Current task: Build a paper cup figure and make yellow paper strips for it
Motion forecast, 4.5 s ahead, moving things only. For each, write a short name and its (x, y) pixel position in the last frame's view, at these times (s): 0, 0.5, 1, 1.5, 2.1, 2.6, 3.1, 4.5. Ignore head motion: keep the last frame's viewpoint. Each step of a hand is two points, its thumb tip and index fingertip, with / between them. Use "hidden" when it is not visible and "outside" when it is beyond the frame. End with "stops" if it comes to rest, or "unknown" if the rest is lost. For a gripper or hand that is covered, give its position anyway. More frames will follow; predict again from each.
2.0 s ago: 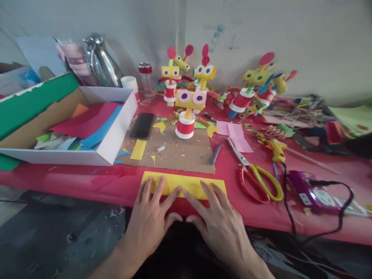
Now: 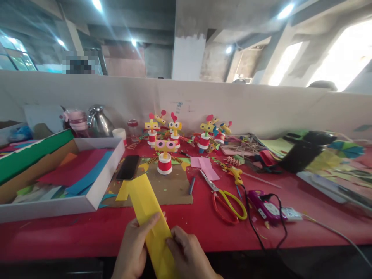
folded yellow paper strip: (153, 227) (153, 227) (125, 205) (118, 166) (120, 145) (113, 151) (110, 150) (117, 151)
scissors with red and yellow handles: (220, 195) (220, 195) (220, 195) (220, 196) (226, 203) (160, 175) (159, 184) (158, 184)
left hand: (160, 212)/(159, 215) (139, 198)/(135, 195) (136, 206)/(136, 201) (129, 176)/(124, 171) (126, 149)/(122, 147) (118, 150)/(109, 149) (114, 150)/(106, 150) (121, 149)/(112, 144)
right hand: (167, 238)/(175, 248) (176, 234)/(180, 248) (210, 209)/(208, 207) (226, 205)/(223, 196) (228, 220)/(221, 199) (165, 176)/(153, 173) (163, 178)/(151, 188) (166, 174)/(148, 187)

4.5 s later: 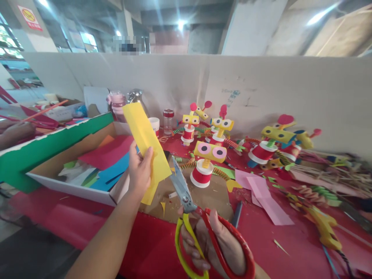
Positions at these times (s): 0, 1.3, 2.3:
folded yellow paper strip: (148, 147) (165, 157) (169, 163)
scissors with red and yellow handles: (196, 215) (202, 208) (205, 209)
left hand: (153, 147)/(143, 137) (164, 155)/(167, 148) (174, 161)/(174, 160)

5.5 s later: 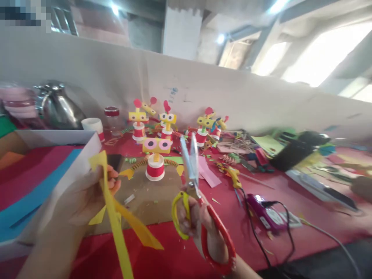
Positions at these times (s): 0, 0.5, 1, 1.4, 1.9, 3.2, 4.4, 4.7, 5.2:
folded yellow paper strip: hidden (117, 228) (127, 277) outside outside (149, 258) stops
flat yellow paper strip: hidden (130, 264) (161, 276) (155, 240) (151, 215) (151, 210) stops
scissors with red and yellow handles: (195, 198) (210, 179) (211, 187) stops
slim blue-grey craft tool: (189, 192) (189, 192) (189, 192) (189, 192) (189, 192) (210, 177) (184, 206) (184, 210) (206, 177)
right hand: (200, 201)/(181, 197) (207, 185)/(208, 179) (176, 243)/(168, 212) (162, 267)/(153, 278) (176, 212)/(170, 213) (210, 179)/(207, 176) (182, 207)/(181, 205) (181, 213)/(181, 209) (203, 178)/(199, 173)

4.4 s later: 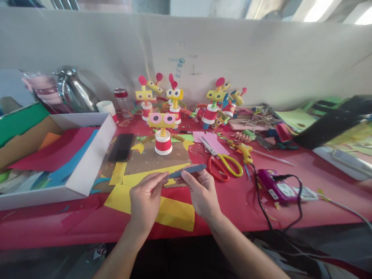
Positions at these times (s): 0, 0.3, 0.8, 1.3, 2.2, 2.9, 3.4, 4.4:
folded yellow paper strip: (160, 210) (160, 210) (160, 210) (150, 207) (158, 208) (161, 205) (166, 207) (162, 203)
slim blue-grey craft tool: (186, 171) (186, 174) (212, 150) (203, 151) stops
left hand: (163, 179)/(170, 174) (167, 179)/(171, 178) (165, 183)/(167, 174) (157, 233)/(160, 214) (148, 220)/(152, 215) (153, 194)/(151, 180) (150, 207)/(153, 191) (151, 210)/(150, 214)
right hand: (184, 171)/(184, 170) (182, 175)/(183, 173) (208, 151)/(205, 147) (189, 185)/(181, 180) (187, 216)/(181, 215) (187, 200)/(183, 195) (188, 201)/(185, 201) (188, 206)/(187, 211)

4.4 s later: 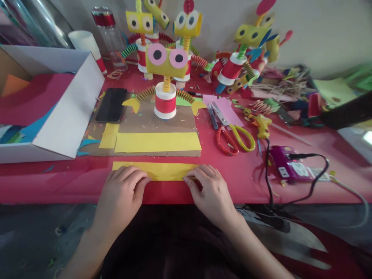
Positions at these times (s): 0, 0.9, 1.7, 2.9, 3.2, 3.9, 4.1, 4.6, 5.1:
folded yellow paper strip: (160, 171) (161, 171) (159, 172) (164, 171) (165, 170) (169, 171) stops
left hand: (147, 178)/(146, 181) (143, 175)/(133, 178) (133, 190)/(148, 177) (151, 173)/(153, 170) (168, 172)/(159, 169) (175, 178)/(168, 177) (176, 178)/(168, 177) (177, 178)/(169, 179) (173, 175)/(165, 177)
right hand: (188, 176)/(187, 181) (195, 175)/(189, 173) (196, 190)/(178, 179) (199, 179)/(197, 179) (203, 175)/(204, 173) (198, 183)/(199, 184) (199, 184)/(200, 186) (199, 182)/(204, 185) (204, 178)/(207, 183)

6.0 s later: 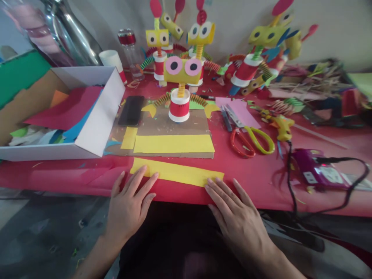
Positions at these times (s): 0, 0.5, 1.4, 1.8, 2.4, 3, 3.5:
left hand: (151, 192)/(157, 174) (192, 184)/(192, 183) (192, 182)/(197, 176) (191, 182)/(194, 176) (193, 181)/(195, 178) (166, 176)/(178, 174) (161, 176)/(171, 173)
right hand: (213, 202)/(204, 187) (223, 199)/(213, 187) (226, 181)/(211, 177) (227, 181)/(210, 177) (246, 182)/(223, 172) (188, 196)/(186, 173) (187, 196)/(183, 175)

